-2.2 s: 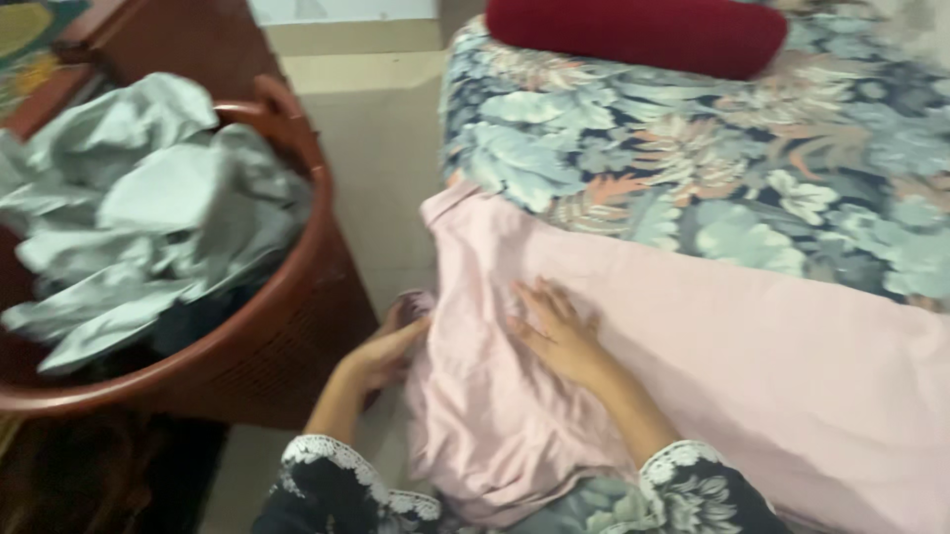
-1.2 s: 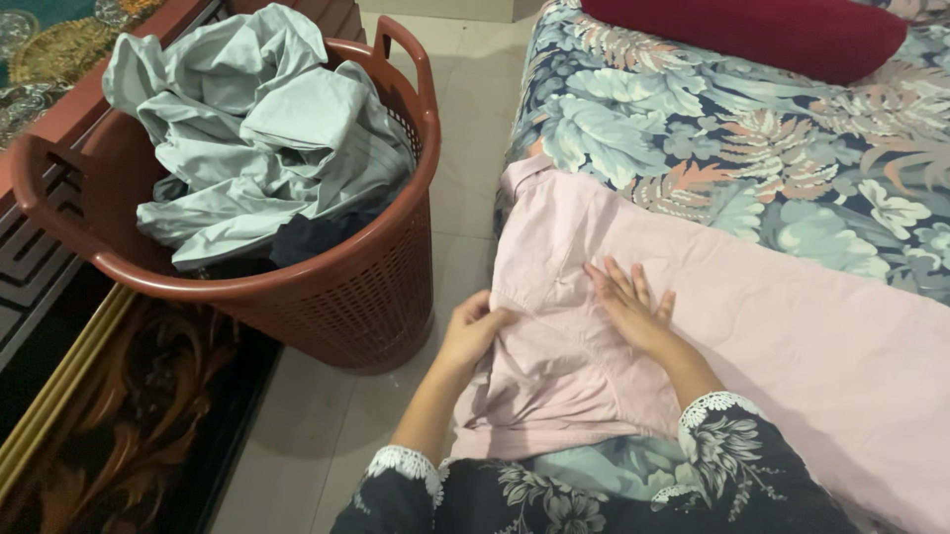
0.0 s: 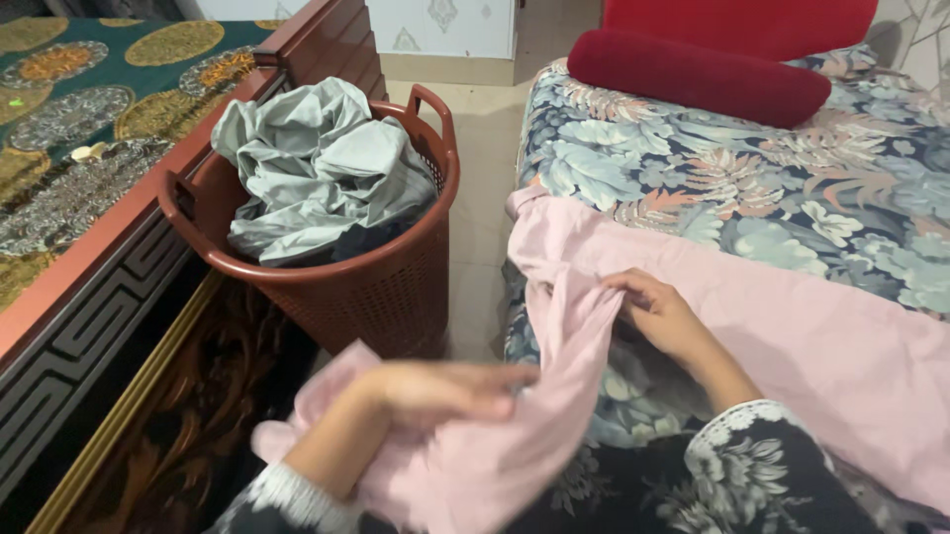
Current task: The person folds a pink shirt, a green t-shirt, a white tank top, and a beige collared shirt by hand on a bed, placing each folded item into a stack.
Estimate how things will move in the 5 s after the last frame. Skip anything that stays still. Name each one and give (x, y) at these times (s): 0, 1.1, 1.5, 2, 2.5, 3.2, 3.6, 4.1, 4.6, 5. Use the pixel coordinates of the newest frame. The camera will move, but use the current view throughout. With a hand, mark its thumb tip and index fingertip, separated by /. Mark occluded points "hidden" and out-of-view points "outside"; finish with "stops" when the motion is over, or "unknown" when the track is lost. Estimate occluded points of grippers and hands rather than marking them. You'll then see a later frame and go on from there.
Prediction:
pink shirt: (690, 289) (685, 401) (724, 408) (737, 381) (708, 335) (727, 388) (715, 333) (776, 404) (719, 339) (712, 331)
left hand: (500, 395)/(526, 379) outside/(392, 489) outside/(355, 480) (318, 439)/(350, 439) (610, 487)/(585, 478) (572, 438)/(608, 445) (638, 465)/(632, 483) outside (634, 412)/(630, 428) (591, 407)/(591, 401)
right hand: (620, 309)/(602, 289) (506, 519)/(480, 471) outside outside (814, 278)/(814, 256) (708, 494)/(704, 465) outside/(733, 522) outside (723, 475)/(731, 439) (675, 456)/(671, 435)

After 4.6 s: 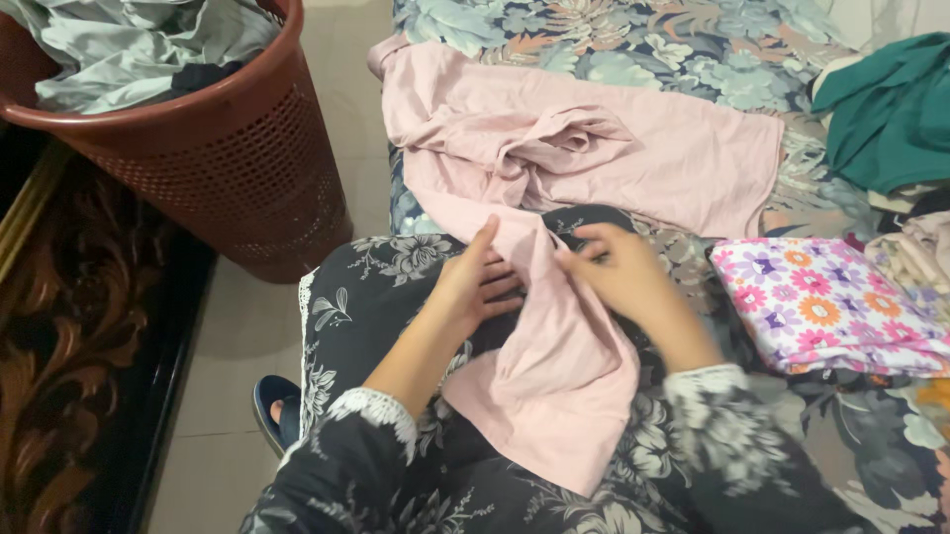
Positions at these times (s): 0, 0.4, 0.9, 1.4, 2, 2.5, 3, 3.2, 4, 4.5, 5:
pink shirt: (557, 148) (550, 143) (552, 146) (544, 143) (550, 143) (530, 145) (516, 151) (519, 152) (533, 130) (556, 128) (554, 144)
left hand: (491, 227)/(500, 259) (458, 236)/(462, 239) (428, 231)/(433, 231) (432, 243)/(386, 233) (353, 240)/(364, 236) (384, 305)/(409, 290) (358, 386)/(382, 331) (300, 397)/(327, 353) (374, 510)/(374, 498) (451, 169)/(450, 162) (476, 165)/(473, 159)
right hand: (565, 262)/(574, 238) (528, 256)/(525, 244) (531, 259)/(521, 234) (501, 345)/(468, 326) (515, 248)/(537, 207) (538, 277)/(529, 226) (490, 402)/(474, 267) (478, 404)/(458, 306) (461, 460)/(436, 460) (516, 165)/(517, 146) (532, 147)/(554, 124)

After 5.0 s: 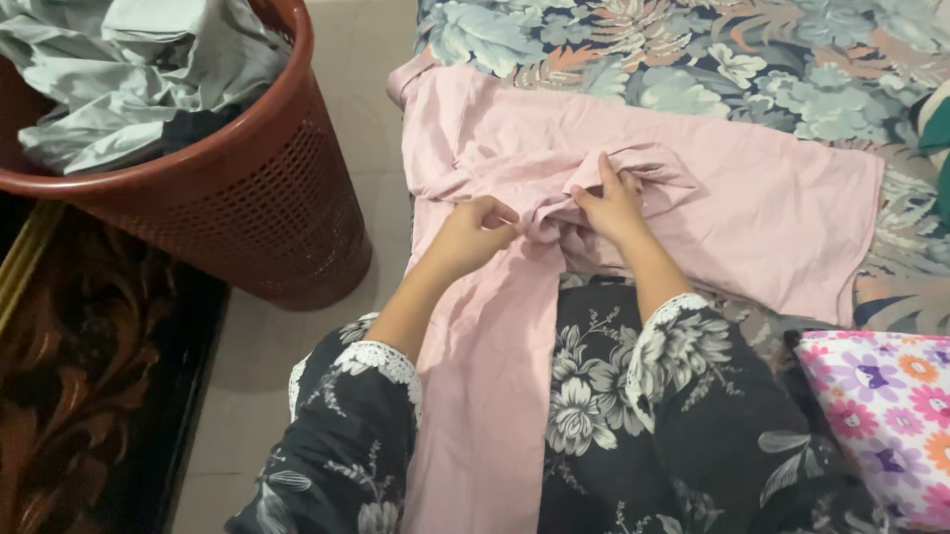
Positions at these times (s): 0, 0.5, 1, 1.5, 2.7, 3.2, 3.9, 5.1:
pink shirt: (609, 193) (605, 215) (612, 257) (608, 256) (593, 277) (585, 296) (584, 306) (548, 335)
left hand: (515, 231)/(512, 221) (320, 215)/(407, 253) outside outside (369, 501)/(344, 461) outside outside outside
right hand: (579, 188)/(605, 160) (451, 397)/(400, 342) outside (469, 464)/(456, 413) (445, 524)/(453, 437) outside/(446, 477) outside outside

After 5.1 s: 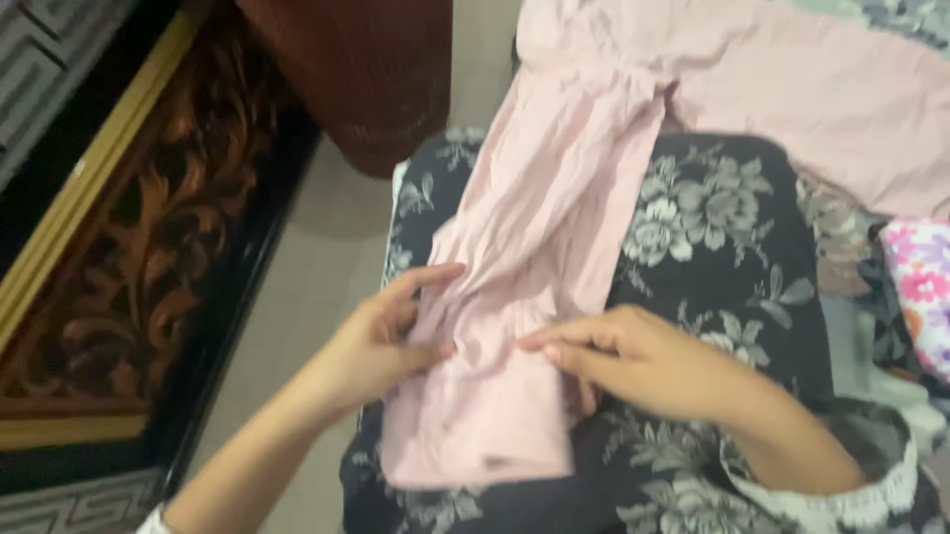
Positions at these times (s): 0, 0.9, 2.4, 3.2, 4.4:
pink shirt: (698, 82) (677, 124) (721, 66) (728, 66) (725, 73)
left hand: (458, 351)/(458, 268) (379, 420)/(456, 381) (479, 263)/(514, 199) (487, 194)/(533, 154) (554, 172)/(573, 115)
right hand: (558, 362)/(526, 350) (634, 417)/(533, 413) (591, 263)/(574, 248) (627, 204)/(605, 187) (711, 170)/(714, 132)

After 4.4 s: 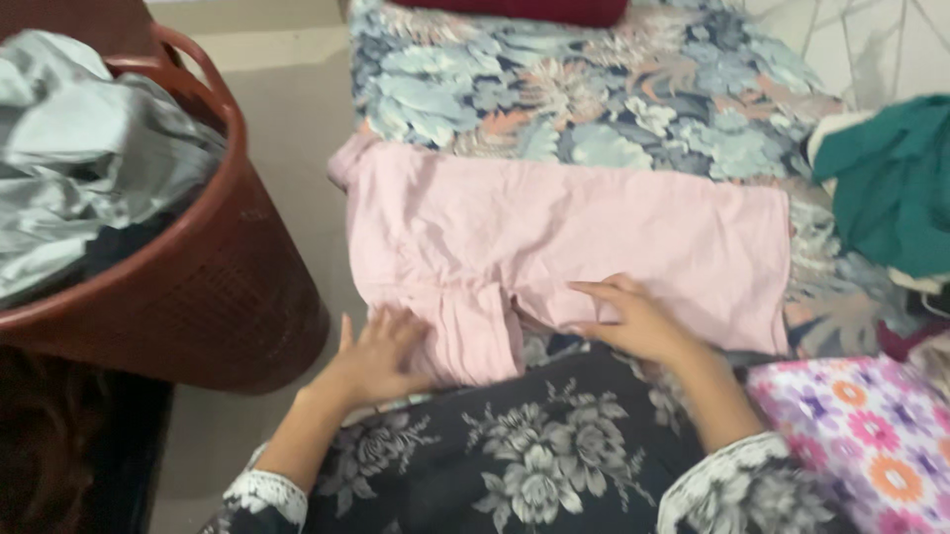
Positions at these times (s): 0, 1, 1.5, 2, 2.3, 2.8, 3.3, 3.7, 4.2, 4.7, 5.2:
pink shirt: (557, 245) (555, 276) (560, 250) (556, 255) (555, 250) (556, 235) (513, 226) (535, 229) (544, 244) (552, 245) (566, 244)
left hand: (419, 398)/(421, 321) (384, 351)/(421, 339) (388, 201)/(387, 192) (386, 201)/(378, 187) (386, 162)/(383, 166) (402, 119)/(404, 118) (396, 121)/(382, 114) (340, 195)/(405, 208) (372, 218)/(367, 217) (355, 218)/(334, 194) (526, 266)/(509, 223)
right hand: (581, 339)/(569, 294) (728, 337)/(715, 336) (775, 245)/(759, 247) (767, 232)/(755, 231) (758, 235)/(764, 240) (668, 231)/(694, 200) (446, 163)/(448, 131) (426, 213)/(414, 186) (400, 242)/(396, 205) (386, 242)/(385, 210) (533, 205)/(513, 212)

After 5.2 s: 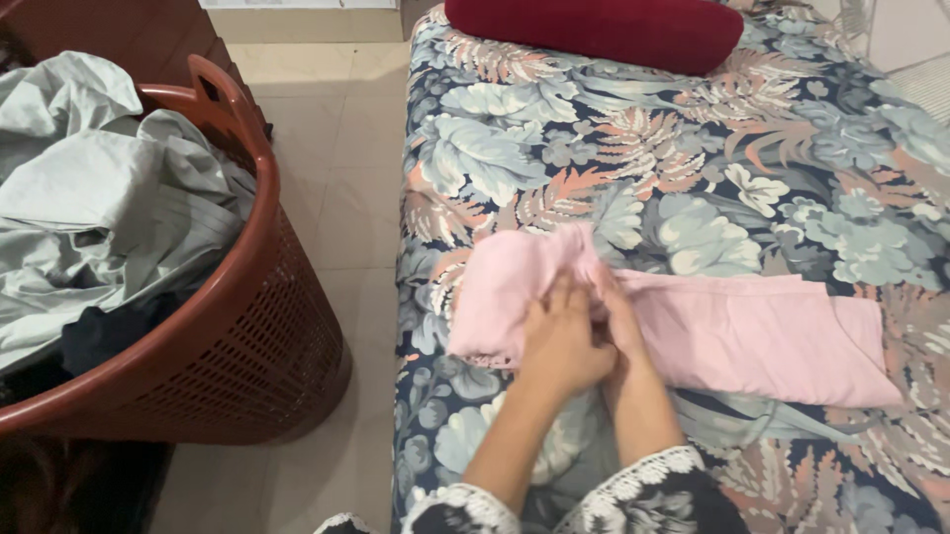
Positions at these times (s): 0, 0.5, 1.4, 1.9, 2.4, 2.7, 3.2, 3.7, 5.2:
pink shirt: (653, 323) (667, 326) (652, 323) (632, 324) (528, 286) (550, 303) (549, 316) (553, 321) (913, 425)
left hand: (601, 351)/(582, 293) (521, 288)/(485, 293) (617, 307)/(600, 258) (565, 302)/(518, 277) (575, 233)/(602, 262) (499, 277)/(482, 263) (527, 309)/(509, 292) (569, 306)/(565, 274) (927, 458)/(892, 443)
right hand: (612, 269)/(582, 269) (584, 304)/(597, 280) (650, 307)/(654, 287) (622, 315)/(638, 269) (607, 302)/(592, 310) (610, 313)/(583, 299) (611, 316)/(604, 302) (527, 331)/(542, 277) (930, 461)/outside

